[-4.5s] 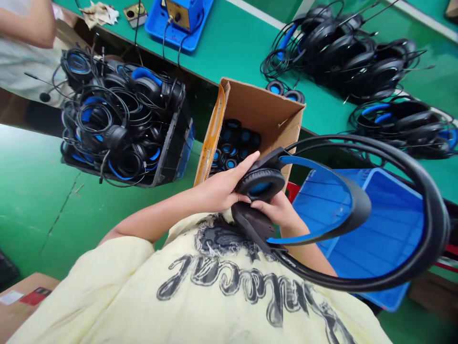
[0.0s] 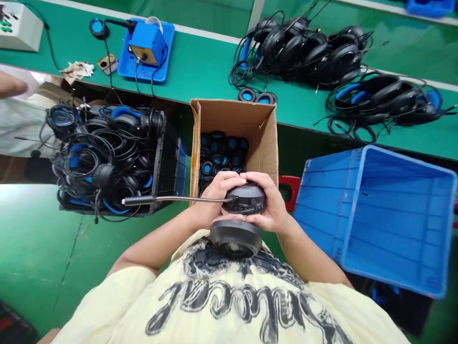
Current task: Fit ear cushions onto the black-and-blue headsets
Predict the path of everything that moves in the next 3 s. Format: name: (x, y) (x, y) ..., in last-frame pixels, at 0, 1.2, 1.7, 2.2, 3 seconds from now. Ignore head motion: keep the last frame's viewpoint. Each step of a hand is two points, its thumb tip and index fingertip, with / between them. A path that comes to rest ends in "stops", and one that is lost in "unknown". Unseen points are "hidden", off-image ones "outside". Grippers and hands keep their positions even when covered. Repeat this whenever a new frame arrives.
black-and-blue headset: (240, 218) (246, 206) (244, 193) (275, 199) (337, 216)
black ear cushion with blue center: (245, 193) hidden (234, 190) (254, 167) (268, 188)
left hand: (245, 225)/(246, 182) (232, 187)/(242, 171) (214, 186)/(213, 179) (245, 178)/(242, 137) (261, 206)/(259, 172)
right hand: (244, 223)/(247, 177) (254, 182)/(243, 171) (239, 173)/(236, 164) (240, 173)/(233, 145) (278, 186)/(261, 163)

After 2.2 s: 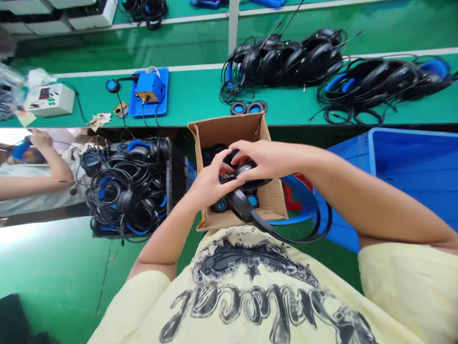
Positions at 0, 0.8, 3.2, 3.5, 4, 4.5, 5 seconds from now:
black-and-blue headset: (272, 199) (330, 206) (193, 164) (201, 155) (215, 163) (210, 174) (236, 171)
black ear cushion with blue center: (248, 173) (263, 190) (219, 171) (224, 167) (234, 172) (225, 179) (250, 184)
black ear cushion with blue center: hidden hidden hidden (263, 195) (242, 194) (222, 212) (231, 201)
left hand: (241, 184)/(233, 149) (259, 207)/(253, 177) (186, 193)/(194, 174) (199, 185)/(202, 171) (203, 193)/(211, 180) (203, 212)/(204, 187) (213, 212)/(215, 185)
right hand: (236, 180)/(225, 157) (269, 186)/(255, 168) (240, 207)/(243, 202) (271, 173)/(257, 184) (250, 222)/(244, 206) (223, 238)/(225, 232) (228, 222)/(238, 216)

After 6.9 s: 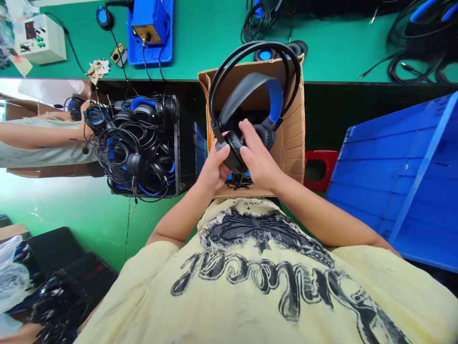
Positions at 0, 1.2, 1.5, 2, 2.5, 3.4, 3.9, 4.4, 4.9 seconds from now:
black-and-blue headset: (252, 107) (239, 110) (226, 109) (245, 114) (246, 120) (277, 121) (247, 111) (257, 111) (345, 145)
black ear cushion with blue center: (260, 138) (265, 156) (240, 147) (262, 139) (255, 146) (275, 153) (264, 142) (266, 142) (270, 146)
black ear cushion with blue center: (237, 151) (227, 163) (216, 155) (239, 157) (236, 162) (244, 173) (242, 159) (246, 163) (278, 175)
left hand: (225, 146)/(228, 138) (197, 155)/(230, 139) (190, 143)/(223, 138) (219, 147)/(237, 149) (228, 160)/(230, 144) (230, 186)/(236, 149) (217, 155)/(237, 143) (248, 190)/(232, 142) (262, 209)/(266, 162)
right hand: (242, 152)/(235, 123) (267, 219)/(255, 220) (278, 221)/(271, 224) (239, 181)/(257, 142) (235, 180)/(238, 163) (230, 190)/(247, 175) (243, 184)/(259, 164) (255, 187)/(259, 158) (274, 205)/(282, 173)

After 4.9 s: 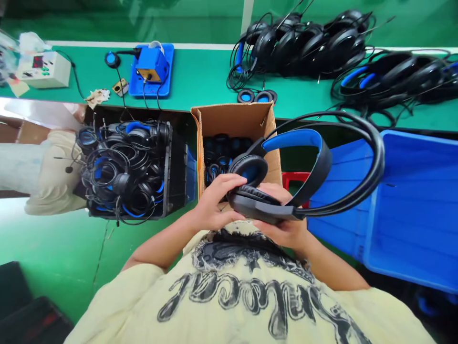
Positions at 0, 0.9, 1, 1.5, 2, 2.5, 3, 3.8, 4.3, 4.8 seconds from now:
black-and-blue headset: (301, 172) (302, 172) (297, 174) (317, 161) (281, 166) (276, 157) (261, 157) (246, 145) (248, 131) (224, 139)
black ear cushion with blue center: (249, 171) (243, 178) (242, 181) (260, 168) (249, 170) (237, 166) (234, 167) (245, 163) (252, 160) (225, 150)
black ear cushion with blue center: (256, 195) (258, 208) (252, 206) (284, 193) (281, 187) (267, 183) (258, 178) (237, 166) (226, 159) (205, 161)
left hand: (246, 225)/(246, 184) (255, 229)/(256, 210) (255, 223)/(255, 212) (271, 235)/(260, 184) (277, 219)/(267, 196) (269, 209)/(250, 190) (257, 189)/(242, 191) (248, 177)/(239, 165) (227, 166)/(220, 153) (189, 151)/(212, 157)
right hand: (255, 221)/(258, 193) (254, 237)/(259, 204) (256, 230)/(262, 211) (315, 208)/(304, 196) (312, 190)/(292, 186) (299, 188)/(277, 185) (285, 171)/(268, 173) (244, 181)/(245, 183) (220, 185)/(231, 184) (267, 184)/(261, 191)

